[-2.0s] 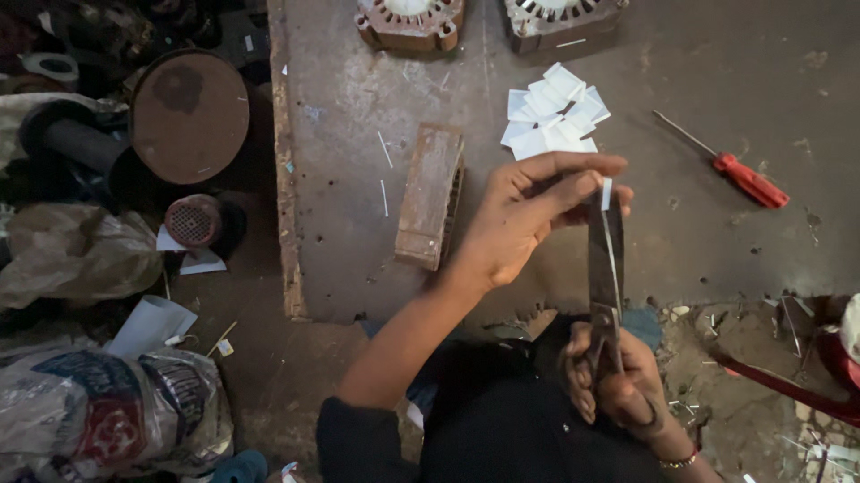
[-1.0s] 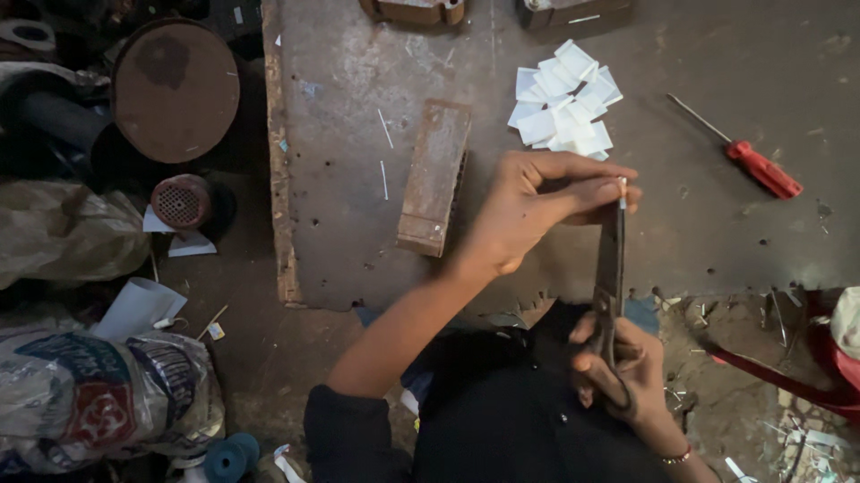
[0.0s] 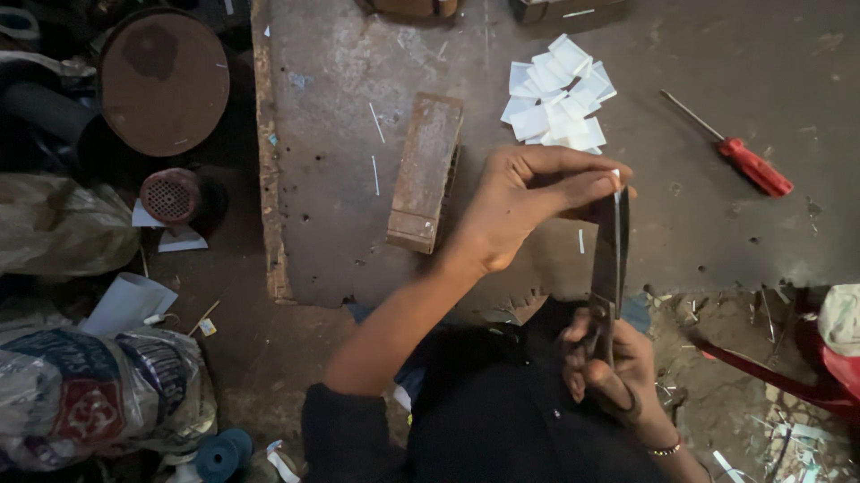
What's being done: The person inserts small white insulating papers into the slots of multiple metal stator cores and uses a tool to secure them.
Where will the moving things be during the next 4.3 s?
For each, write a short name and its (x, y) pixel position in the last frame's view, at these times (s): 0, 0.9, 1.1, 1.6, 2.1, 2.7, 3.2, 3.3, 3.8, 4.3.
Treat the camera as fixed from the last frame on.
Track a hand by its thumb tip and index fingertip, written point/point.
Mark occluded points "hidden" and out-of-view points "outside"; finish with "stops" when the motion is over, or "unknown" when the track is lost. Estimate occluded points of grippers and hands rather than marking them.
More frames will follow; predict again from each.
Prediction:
large metal scissors: (605, 306) (811, 150) (761, 216) stops
rusty metal stator core: (425, 172) (425, 172) (425, 172) (425, 172) (425, 172) (432, 187) stops
small white insulating paper: (615, 181) (604, 228) (586, 267) (570, 279) (555, 264) (473, 230) (464, 217) stops
left hand: (601, 184)/(618, 168) (578, 238)/(595, 234) (576, 290)/(579, 284) (561, 305)/(557, 281) (496, 280)/(443, 258) (450, 255)/(386, 182) (448, 253)/(390, 172) (447, 252)/(394, 175) (452, 250)/(398, 172) (453, 257)/(400, 178)
right hand: (596, 371)/(574, 334) (806, 228)/(817, 194) (641, 279)/(640, 256) (592, 279)/(591, 268) (555, 270)/(568, 248) (492, 241)/(492, 228) (469, 220)/(476, 213) (466, 220)/(477, 214) (461, 231)/(481, 217) (478, 227)/(487, 216)

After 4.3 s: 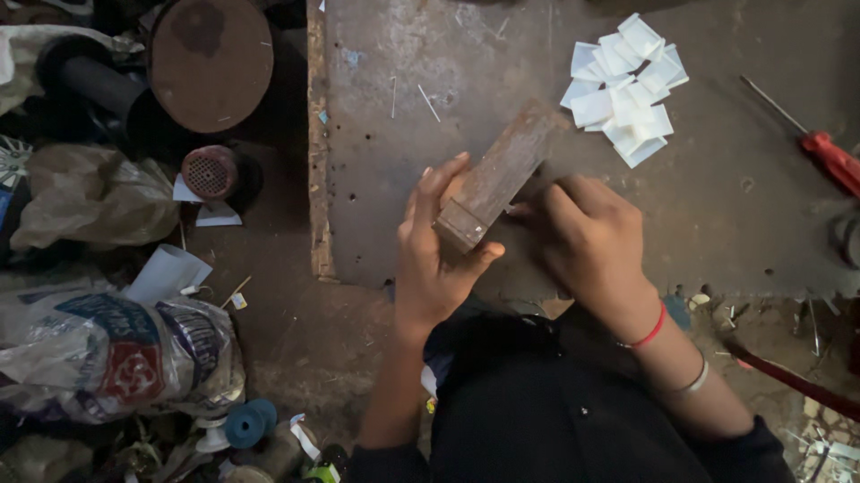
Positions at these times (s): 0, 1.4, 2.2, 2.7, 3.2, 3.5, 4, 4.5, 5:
large metal scissors: (851, 233) (851, 233) (851, 233) outside outside outside (852, 259) (685, 344) (668, 345)
rusty metal stator core: (499, 178) (499, 177) (495, 175) (505, 167) (525, 182) stops
small white insulating paper: hidden hidden hidden hidden hidden hidden hidden (651, 194) (669, 224)
left hand: (509, 254)/(456, 167) (513, 231)/(442, 153) (399, 219)/(442, 153) (418, 249)/(444, 158) (616, 240)/(635, 212) (629, 151)/(649, 103) (641, 143)/(670, 114) (638, 189)/(663, 170) (655, 228)/(670, 210)
right hand: (529, 223)/(542, 213) (526, 225)/(526, 214) (516, 210)/(532, 209) (522, 210)/(535, 208) (837, 267)/(857, 254) outside (820, 333)/outside (692, 413)/(639, 360) (662, 412)/(622, 351)

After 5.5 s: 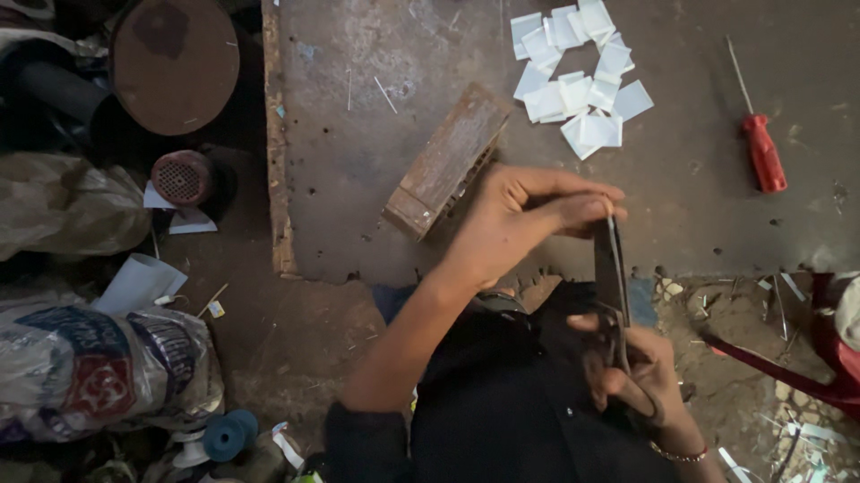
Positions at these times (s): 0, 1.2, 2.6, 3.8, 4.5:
large metal scissors: (615, 319) (607, 329) (755, 259) (596, 301) (590, 301)
small white insulating paper: (609, 215) (598, 211) (566, 224) (587, 209) (587, 216)
left hand: (599, 211)/(618, 192) (582, 212)/(596, 194) (560, 233)/(555, 210) (576, 213)/(579, 209) (580, 217)/(584, 215)
right hand: (598, 381)/(575, 325) (607, 391)/(568, 329) (700, 317)/(733, 299) (571, 365)/(573, 323) (555, 355)/(569, 340)

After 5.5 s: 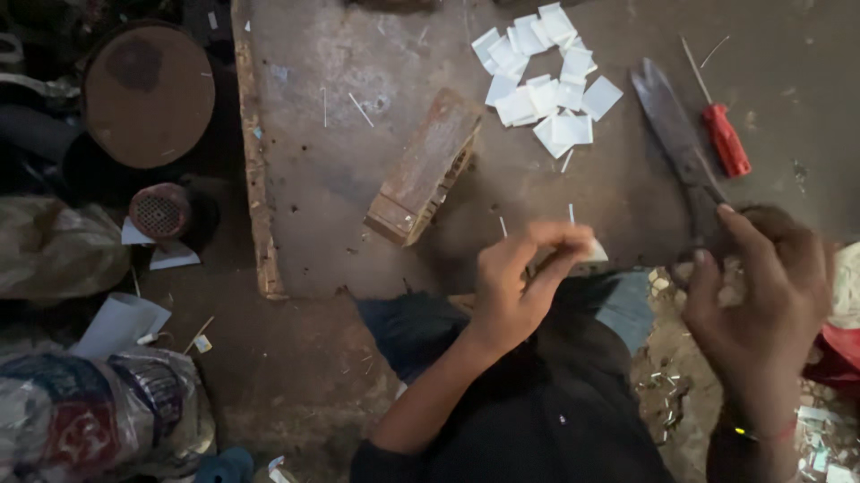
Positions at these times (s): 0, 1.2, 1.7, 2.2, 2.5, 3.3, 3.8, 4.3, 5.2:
large metal scissors: (699, 181) (706, 162) (706, 162) (706, 162) (706, 162) (706, 162) (706, 162) (709, 246) (599, 300)
rusty metal stator core: (425, 168) (425, 168) (425, 168) (435, 163) (438, 166) (441, 154) (435, 159) stops
small white insulating paper: (593, 251) (499, 231) (470, 188) (472, 195) hidden hidden hidden hidden hidden
left hand: (582, 251)/(581, 236) (456, 278)/(445, 267) (364, 139)/(384, 134) (363, 140)/(412, 140) (375, 139)/(418, 141) (414, 156)/(418, 139) (351, 224)/(345, 209) (588, 148)/(614, 113) (582, 197)/(584, 197)
right hand: (704, 258)/(731, 220) (516, 241)/(518, 222) (482, 189)/(487, 183) (494, 203)/(503, 193) (471, 184)/(498, 169) (478, 182)/(494, 163) (625, 238)/(628, 234) (687, 310)/(717, 283) (588, 374)/(570, 314)

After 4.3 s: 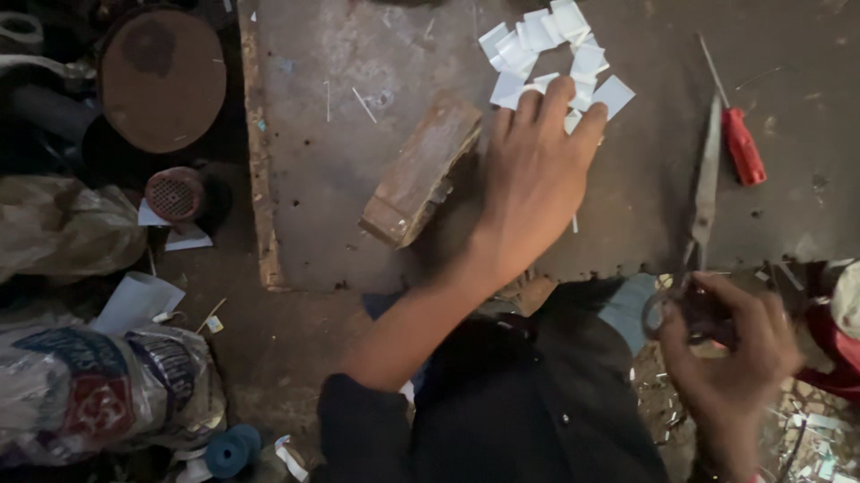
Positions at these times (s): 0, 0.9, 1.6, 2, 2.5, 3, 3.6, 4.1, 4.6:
large metal scissors: (699, 241) (591, 297) (576, 288) (574, 287) (590, 295) (591, 314) (592, 301) (589, 308) (594, 322)
small white insulating paper: hidden (573, 196) (564, 206) (563, 206) (537, 187) (561, 197) (560, 185) (563, 190) (569, 208)
left hand: (576, 145)/(600, 110) (569, 194)/(572, 194) (562, 200)/(565, 201) (563, 201)/(566, 201) (545, 194)/(550, 168) (548, 201)/(565, 179) (551, 196)/(566, 165) (544, 187)/(553, 175) (555, 214)/(564, 193)
right hand: (680, 306)/(709, 278) (580, 370)/(565, 312) (555, 355)/(558, 314) (542, 341)/(554, 321) (560, 352)/(564, 333) (600, 385)/(575, 356) (575, 364)/(578, 337) (606, 380)/(573, 345) (602, 384)/(575, 351)

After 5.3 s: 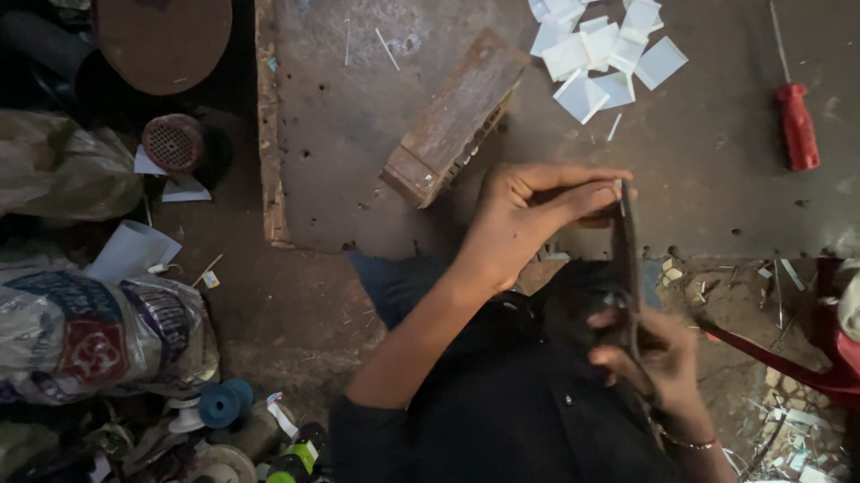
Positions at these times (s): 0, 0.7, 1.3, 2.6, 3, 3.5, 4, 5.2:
large metal scissors: (629, 298) (761, 132) (761, 132) (761, 132) (761, 132) (760, 156) (794, 158) (718, 275)
rusty metal stator core: (456, 118) (456, 118) (456, 118) (457, 123) (458, 128) (481, 129) stops
small white insulating paper: (619, 192) (604, 268) (587, 278) (474, 180) hidden hidden hidden hidden
small white insulating paper: (580, 98) (580, 98) (580, 98) (580, 98) (580, 98) (580, 98) (626, 90) (601, 166)
left hand: (598, 194)/(616, 174) (597, 280)/(596, 281) (576, 287)/(575, 272) (410, 219)/(413, 138) (482, 203)/(397, 137) (471, 205)/(385, 181) (590, 167)/(614, 115) (605, 168)/(621, 144)
right hand: (592, 346)/(604, 322) (644, 268)/(642, 254) (605, 285)/(605, 274) (476, 183)/(504, 165) (483, 185)/(509, 174) (751, 219)/(772, 218) (791, 218)/(787, 215) (678, 340)/(708, 306)

